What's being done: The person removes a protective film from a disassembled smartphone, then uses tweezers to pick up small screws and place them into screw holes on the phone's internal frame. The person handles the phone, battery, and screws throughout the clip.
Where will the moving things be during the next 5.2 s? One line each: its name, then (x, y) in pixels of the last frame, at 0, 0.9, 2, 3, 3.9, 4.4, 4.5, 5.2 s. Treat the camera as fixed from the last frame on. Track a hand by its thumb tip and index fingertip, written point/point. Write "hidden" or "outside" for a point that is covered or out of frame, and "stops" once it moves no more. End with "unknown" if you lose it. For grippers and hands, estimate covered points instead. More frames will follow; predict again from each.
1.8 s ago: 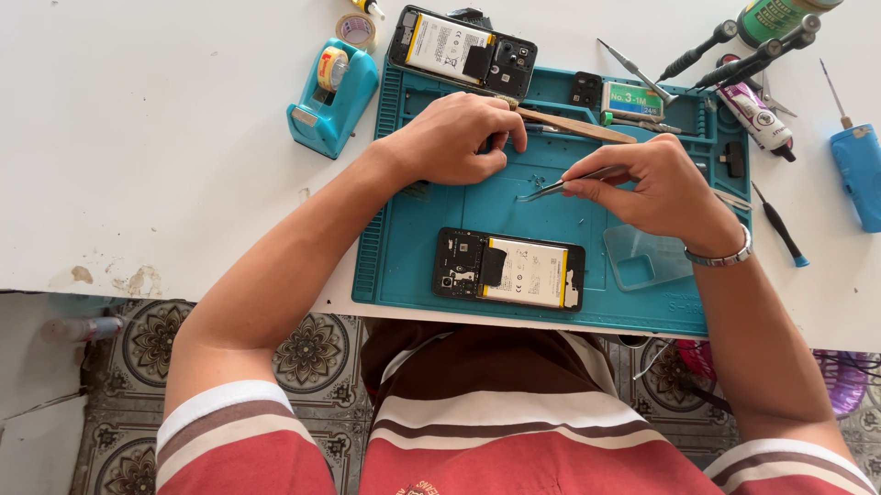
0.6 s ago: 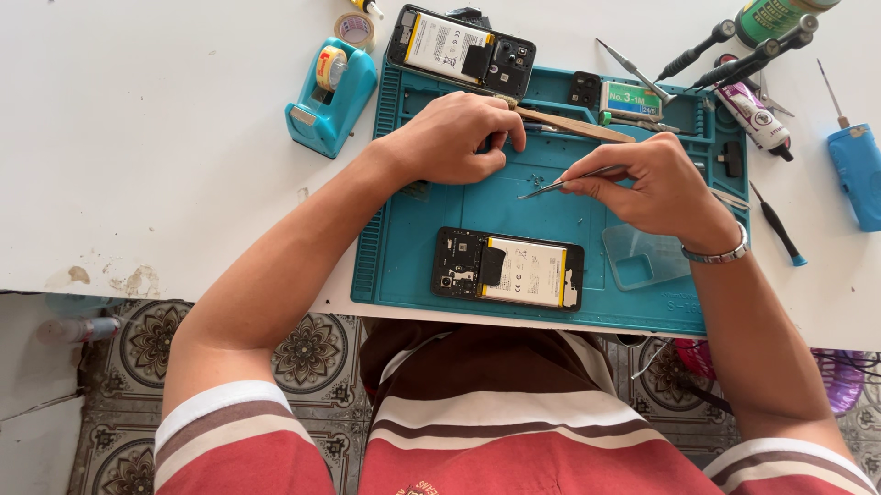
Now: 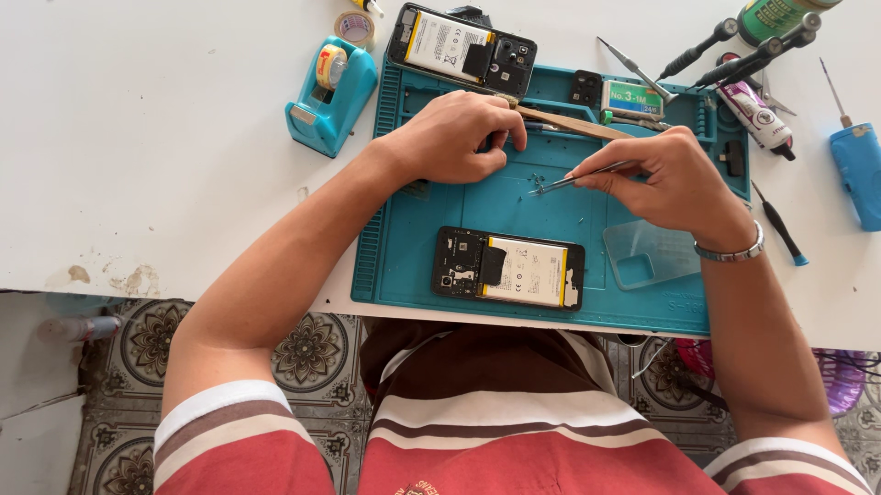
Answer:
curved metal tweezers: (586, 175) (566, 182) (563, 176) (524, 215) (526, 198) (513, 212) (512, 214) (508, 219)
tiny screw: (530, 193) (517, 196) (513, 196) (470, 223) (478, 225) hidden hidden hidden
right hand: (586, 180)/(579, 175) (572, 190)/(562, 183) (570, 174)/(565, 175) (525, 231)/(515, 214) (518, 197)/(526, 193) (493, 222)/(495, 207) (492, 223)/(494, 211) (486, 228)/(489, 207)

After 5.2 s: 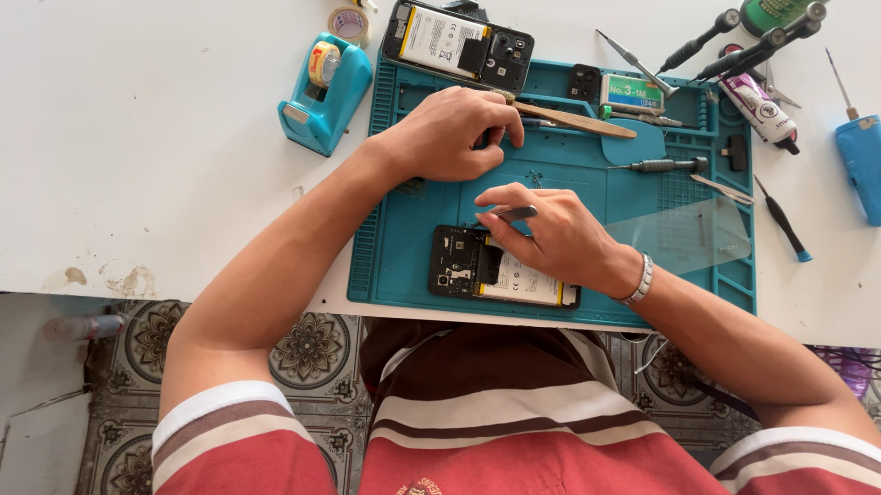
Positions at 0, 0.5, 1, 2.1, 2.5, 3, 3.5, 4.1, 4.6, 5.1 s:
curved metal tweezers: (507, 216) (506, 219) (501, 264) (499, 263) (500, 264) (494, 248) (482, 224) (498, 221) (496, 217) (492, 204)
left hand: (491, 151)/(508, 145) (493, 149)/(509, 145) (497, 148)/(513, 144) (495, 148)/(511, 144) (495, 147)/(512, 144) (495, 149)/(511, 143) (516, 143)/(528, 138) (529, 140)/(541, 135) stops
right hand: (484, 225)/(487, 204) (485, 227)/(483, 212) (475, 260)/(466, 243) (477, 261)/(466, 241) (474, 262)/(465, 243) (474, 260)/(468, 232) (470, 244)/(459, 225) (487, 238)/(469, 225) (488, 232)/(471, 224) (484, 220)/(469, 214)

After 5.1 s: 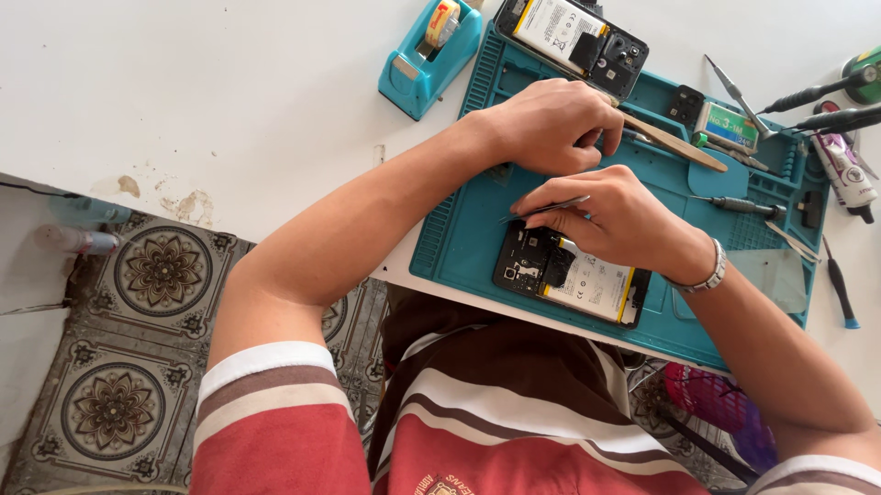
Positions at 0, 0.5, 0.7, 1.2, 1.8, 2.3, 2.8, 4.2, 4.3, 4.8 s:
curved metal tweezers: (549, 208) (556, 198) (573, 199) (559, 206) (554, 209) (551, 211) (556, 214) (649, 190) (652, 185) (623, 179)
left hand: (585, 154)/(598, 150) (583, 155)/(595, 152) (580, 156)/(590, 152) (569, 156)/(583, 152) (561, 154)/(576, 153) (561, 153)/(576, 153) (561, 154)/(576, 153) (536, 155)/(569, 157) (536, 156)/(568, 157) (541, 169)/(549, 179)
right hand: (537, 223)/(523, 213) (547, 209)/(526, 208) (559, 209)/(540, 208) (546, 211)/(530, 215) (541, 214)/(528, 215) (541, 217)/(528, 215) (540, 219)/(530, 216) (634, 208)/(627, 201) (632, 202)/(624, 193) (604, 198)/(599, 186)

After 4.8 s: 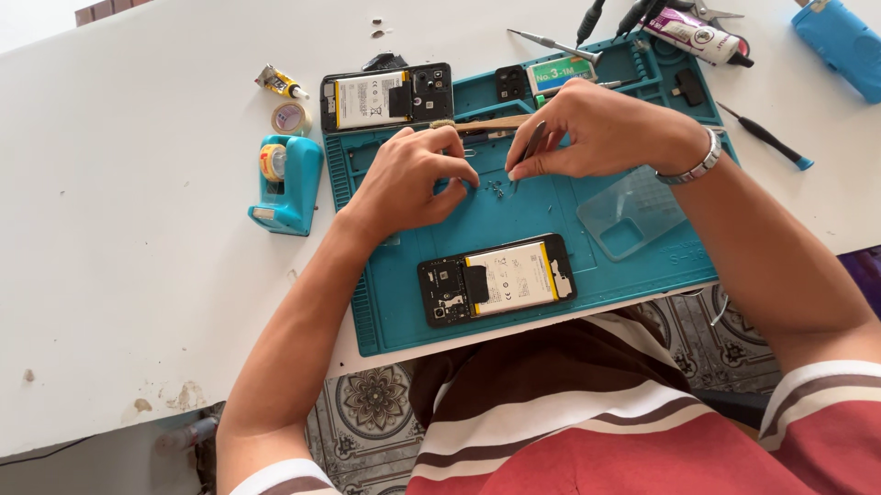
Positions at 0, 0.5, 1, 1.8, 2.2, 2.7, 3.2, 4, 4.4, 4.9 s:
curved metal tweezers: (527, 151) (528, 148) (521, 159) (520, 161) (524, 142) (526, 139) (528, 137) (516, 159) (485, 225) (484, 230)
tiny screw: hidden hidden hidden hidden hidden (486, 168) (488, 168) (469, 207) (451, 267) (450, 268)
left hand: (458, 185)/(471, 188) (466, 193)/(481, 197) (463, 188)/(477, 192) (465, 186)/(482, 187) (472, 192)/(486, 177) (480, 168)/(483, 175) (484, 178)/(483, 176) (466, 131)/(484, 159) (491, 138)/(488, 164) (491, 139)/(488, 165)
right hand: (522, 177)/(513, 169) (523, 172)/(514, 162) (514, 182)/(499, 177) (511, 187)/(494, 183) (517, 159)/(503, 153) (521, 155)/(504, 151) (525, 152)/(504, 150) (510, 175)/(494, 179) (475, 238)/(467, 241) (476, 241)/(468, 246)

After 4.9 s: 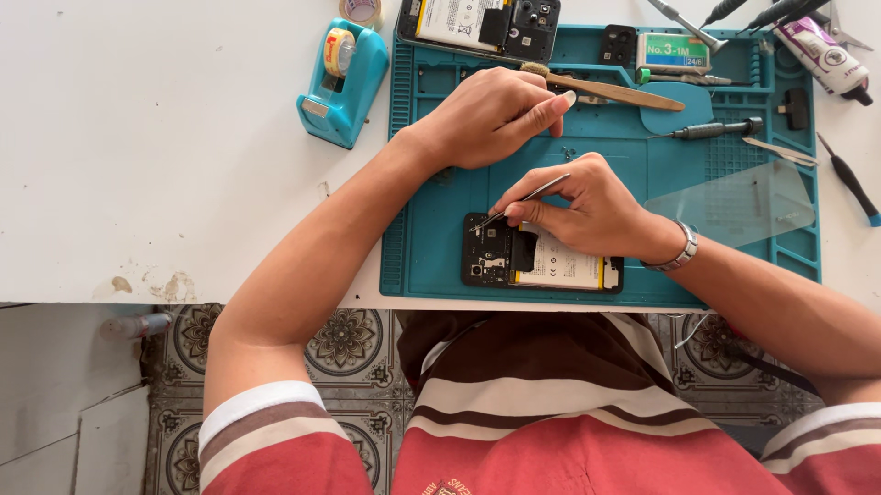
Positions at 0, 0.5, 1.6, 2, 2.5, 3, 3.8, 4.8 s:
curved metal tweezers: (523, 201) (525, 200) (617, 107) (632, 92) (618, 105) (626, 95) (626, 91) (629, 87)
left hand: (564, 105)/(543, 134) (565, 108)/(543, 133) (542, 149)/(551, 143) (548, 155)/(545, 149) (526, 132)/(537, 128) (537, 69)/(540, 97) stops
right hand: (511, 210)/(501, 212) (513, 214)/(503, 212) (604, 122)/(600, 111) (612, 105)/(615, 94) (598, 120)/(597, 107) (598, 101)/(600, 88) (599, 95)/(599, 85) (602, 88)/(599, 82)

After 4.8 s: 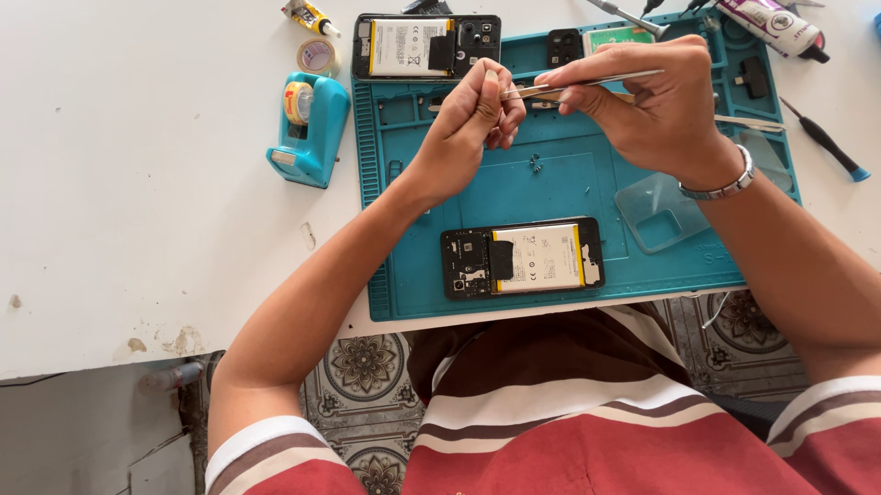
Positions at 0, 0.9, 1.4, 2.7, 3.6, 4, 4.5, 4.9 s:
curved metal tweezers: (585, 83) (587, 81) (520, 232) (512, 245) (590, 118) (587, 118) (587, 115) (581, 104)
tiny screw: (507, 92) (507, 93) (465, 264) (462, 266) hidden hidden hidden hidden
left hand: (493, 80)/(503, 104) (492, 72)/(504, 99) (519, 72)/(530, 84) (522, 75)/(531, 104) (510, 79)/(520, 109) stops
right hand: (560, 87)/(556, 83) (572, 81)/(565, 82) (512, 247)/(494, 242) (507, 258)/(486, 250) (585, 135)/(576, 128) (580, 137)/(572, 129) (575, 133)/(571, 123) (561, 114)/(562, 111)

